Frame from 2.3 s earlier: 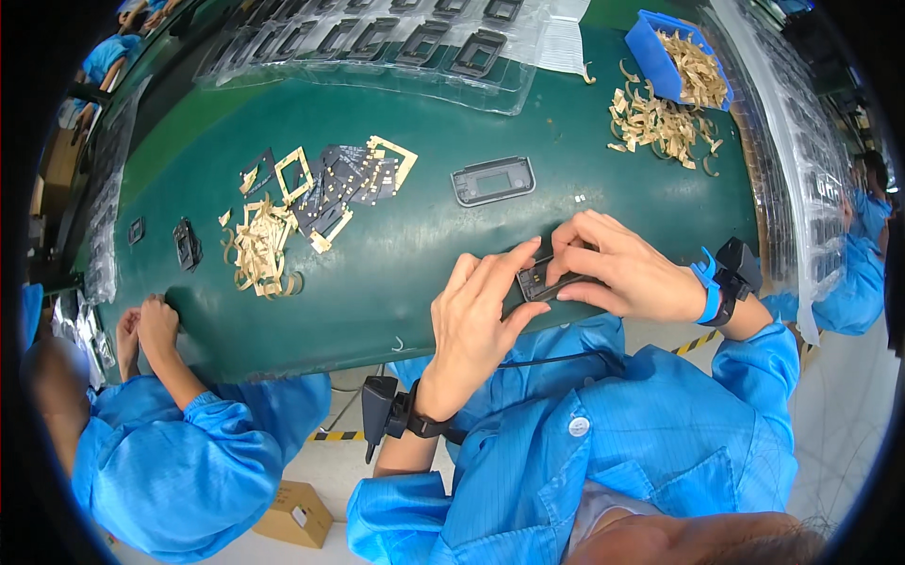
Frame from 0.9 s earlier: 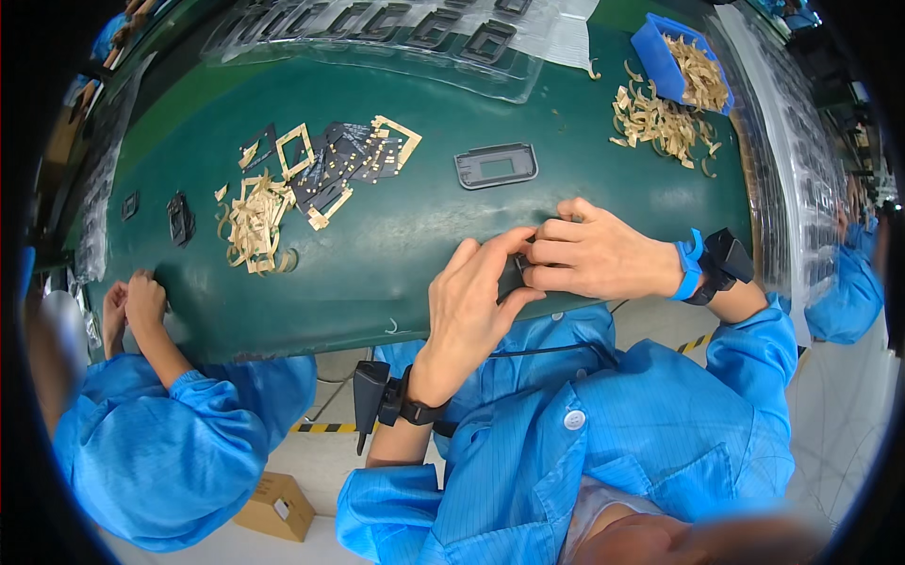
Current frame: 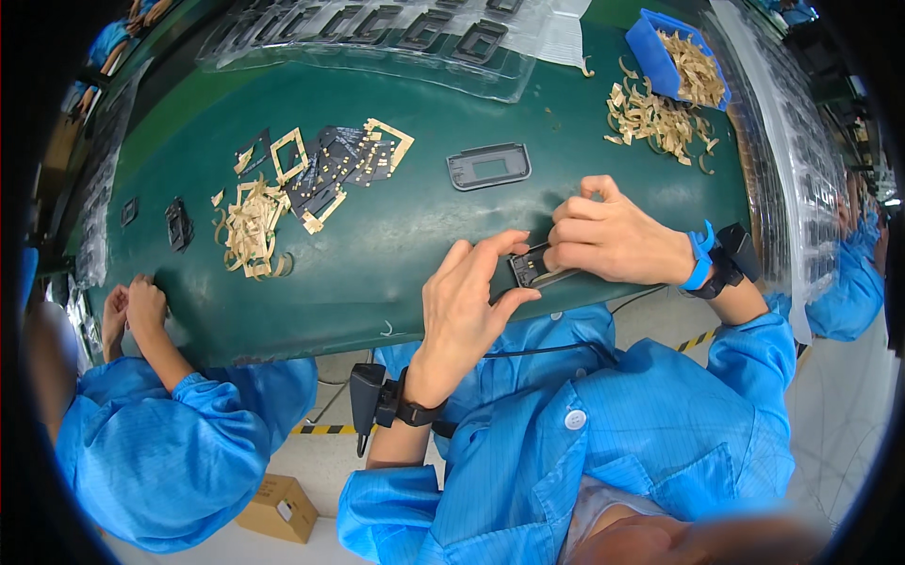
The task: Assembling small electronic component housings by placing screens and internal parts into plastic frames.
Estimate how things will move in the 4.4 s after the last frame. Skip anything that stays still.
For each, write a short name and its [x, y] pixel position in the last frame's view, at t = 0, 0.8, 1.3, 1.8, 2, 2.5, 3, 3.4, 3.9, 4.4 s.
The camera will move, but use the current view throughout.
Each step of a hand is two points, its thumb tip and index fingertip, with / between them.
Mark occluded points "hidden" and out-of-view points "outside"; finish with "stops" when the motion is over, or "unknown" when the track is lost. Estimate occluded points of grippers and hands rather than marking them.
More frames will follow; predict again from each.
right hand: [564, 262]/[555, 260] [543, 276]/[544, 273] [542, 277]/[543, 271] [542, 278]/[548, 272] [542, 277]/[549, 271] [555, 266]/[548, 262] [542, 275]/[538, 268] [541, 276]/[541, 267] [550, 273]/[538, 263] [556, 276]/[545, 268]

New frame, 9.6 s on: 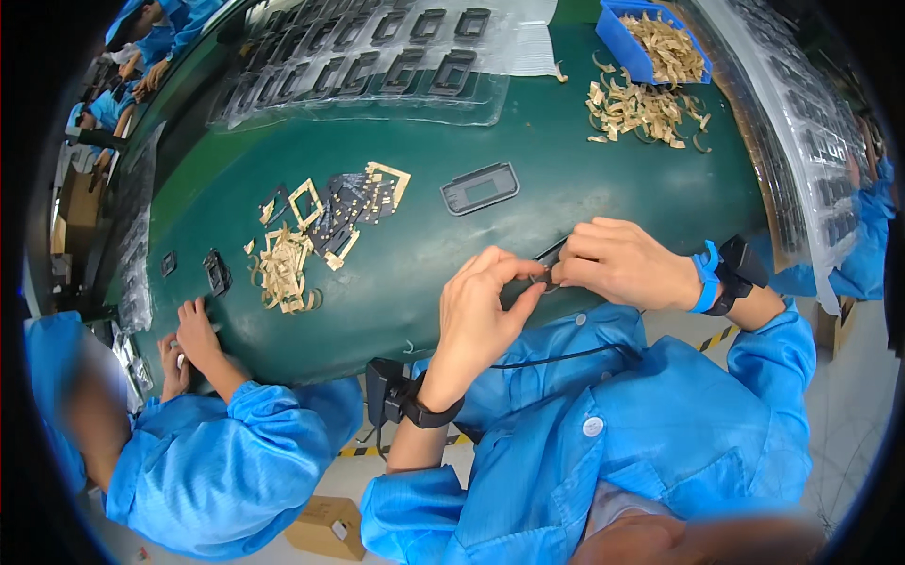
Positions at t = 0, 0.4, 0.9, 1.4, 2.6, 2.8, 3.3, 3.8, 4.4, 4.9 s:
dark plastic housing frame: [553, 263] [537, 269] [540, 260] [553, 265] [557, 262] [559, 261] [564, 255] [568, 249] [563, 250] [564, 260]
left hand: [533, 291]/[536, 273] [545, 296]/[531, 242] [544, 285]/[527, 245] [558, 292]/[537, 251] [557, 288]/[542, 267] [560, 290]/[547, 276] [561, 295]/[550, 285] [563, 290]/[554, 276] [561, 291]/[552, 275] [556, 292]/[542, 271]
right hand: [575, 286]/[566, 279] [569, 291]/[559, 282] [567, 278]/[555, 274] [577, 279]/[567, 270] [581, 276]/[563, 266] [585, 274]/[564, 266] [584, 277]/[579, 264] [577, 285]/[580, 272] [577, 272]/[578, 260] [566, 271]/[564, 256]

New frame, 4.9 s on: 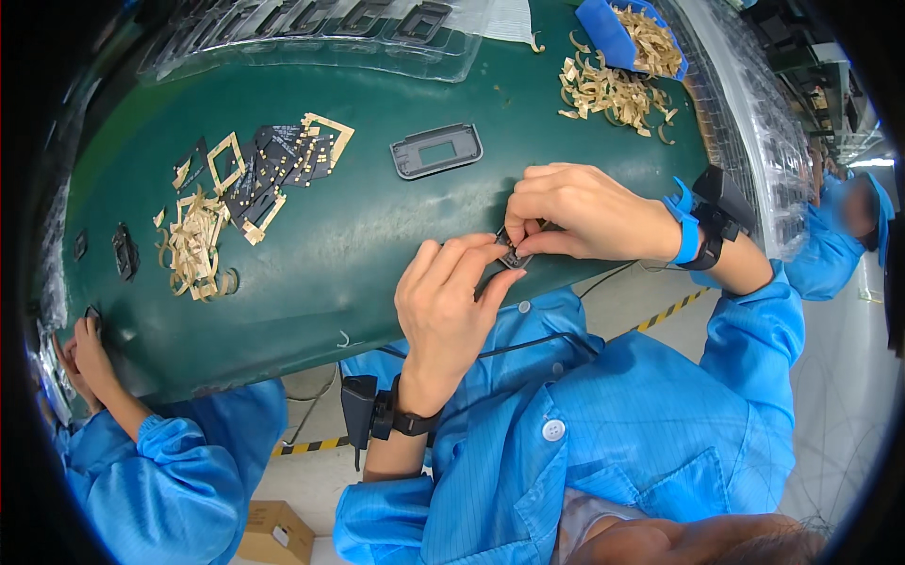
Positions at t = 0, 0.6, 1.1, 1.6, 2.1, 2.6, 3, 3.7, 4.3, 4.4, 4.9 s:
dark plastic housing frame: [525, 237] [523, 236] [512, 240] [521, 231] [529, 219] [527, 221] [528, 220] [528, 219] [518, 238] stops
left hand: [513, 272]/[500, 249] [510, 272]/[495, 249] [512, 269]/[496, 247] [514, 265]/[507, 245] [521, 270]/[509, 253] [517, 268]/[508, 249] [517, 269]/[508, 251] [523, 268]/[506, 248] [523, 267]/[495, 219] stops
right hand: [526, 249]/[525, 233] [529, 247]/[526, 234] [538, 259]/[528, 244] [545, 252]/[535, 244] [537, 262]/[540, 243] [537, 258]/[541, 250] [532, 259]/[543, 249] [548, 248]/[544, 233] [539, 245]/[530, 233] [535, 251]/[531, 238] [548, 252]/[540, 236]

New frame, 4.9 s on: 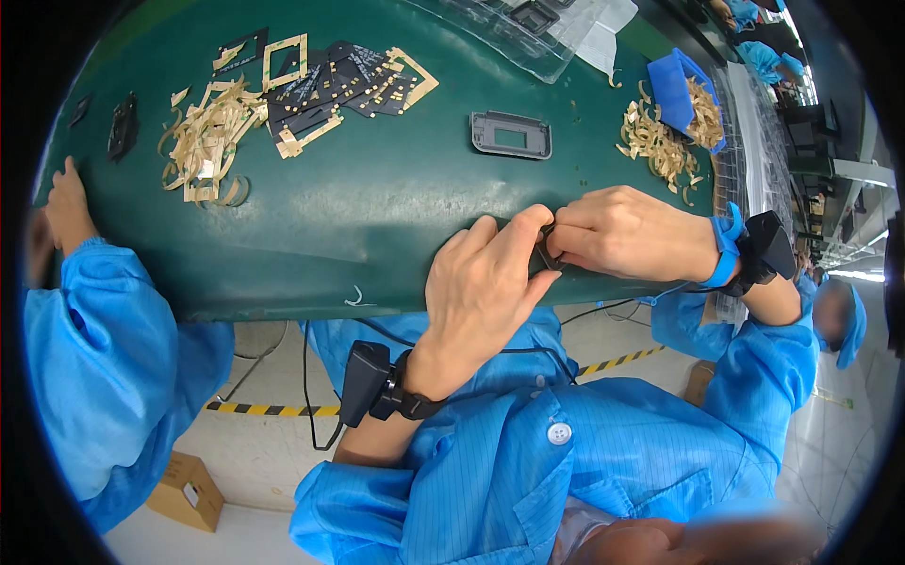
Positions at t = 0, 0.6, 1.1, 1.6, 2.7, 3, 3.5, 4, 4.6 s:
left hand: [540, 274]/[537, 218] [542, 273]/[540, 219] [542, 272]/[542, 221] [541, 268]/[544, 221] [539, 268]/[543, 227] [543, 268]/[540, 247] [545, 268]/[546, 257] stops
right hand: [575, 266]/[573, 249] [571, 265]/[575, 250] [576, 268]/[572, 246] [584, 271]/[583, 263] [569, 256]/[555, 244] [572, 255]/[554, 243] [571, 258]/[559, 246] [581, 260]/[564, 244] [570, 253]/[553, 243]

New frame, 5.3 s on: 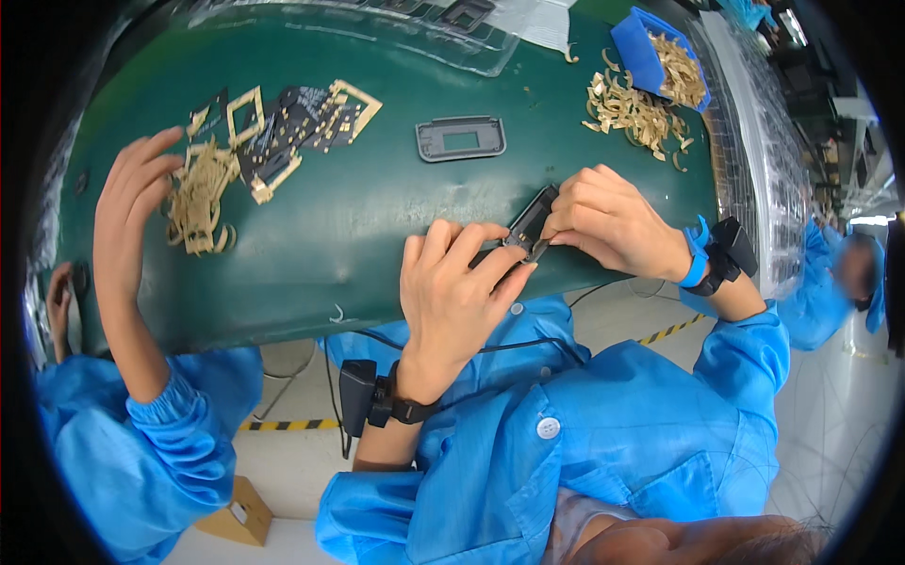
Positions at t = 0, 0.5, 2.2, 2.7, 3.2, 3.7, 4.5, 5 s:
dark plastic housing frame: [533, 223] [541, 229] [528, 242] [540, 240] [533, 240] [535, 242] [554, 238] [528, 245]
left hand: [523, 268]/[516, 257] [514, 266]/[521, 249] [531, 268]/[519, 218] [530, 265]/[518, 216] [529, 265]/[524, 216] [528, 265]/[522, 222] [528, 272]/[526, 239] [521, 283]/[521, 246]
right hand: [556, 245]/[551, 233] [556, 250]/[561, 238] [544, 261]/[549, 248] [571, 257]/[566, 248] [555, 260]/[548, 248] [554, 258]/[541, 248] [645, 191]/[636, 187] [612, 197]/[616, 182]

